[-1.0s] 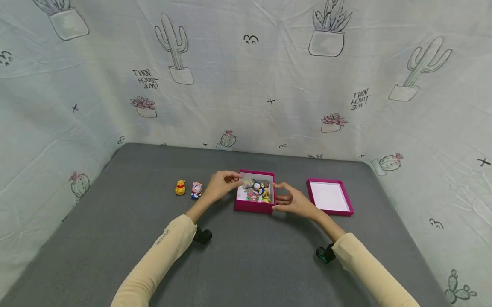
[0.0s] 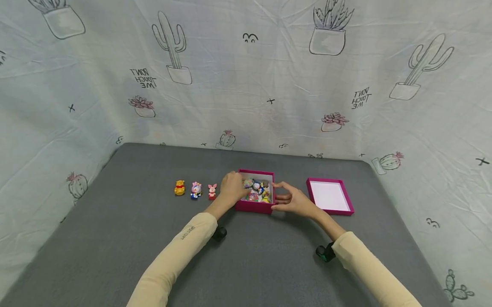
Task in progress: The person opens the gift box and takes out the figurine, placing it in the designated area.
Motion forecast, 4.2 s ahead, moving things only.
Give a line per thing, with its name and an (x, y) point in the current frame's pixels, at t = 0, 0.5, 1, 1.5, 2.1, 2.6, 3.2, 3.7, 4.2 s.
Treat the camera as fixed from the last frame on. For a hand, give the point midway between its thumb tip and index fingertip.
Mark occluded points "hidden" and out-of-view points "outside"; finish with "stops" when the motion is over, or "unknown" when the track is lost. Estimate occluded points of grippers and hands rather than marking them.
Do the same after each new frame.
gray and cream cat figurine: (248, 183) (248, 184) (248, 184) (248, 184) (248, 184) (248, 184) (245, 176) (242, 175) (236, 178)
left hand: (245, 191) (243, 190) (244, 189) (246, 191) (246, 190) (244, 192) (244, 180) (242, 178) (235, 181)

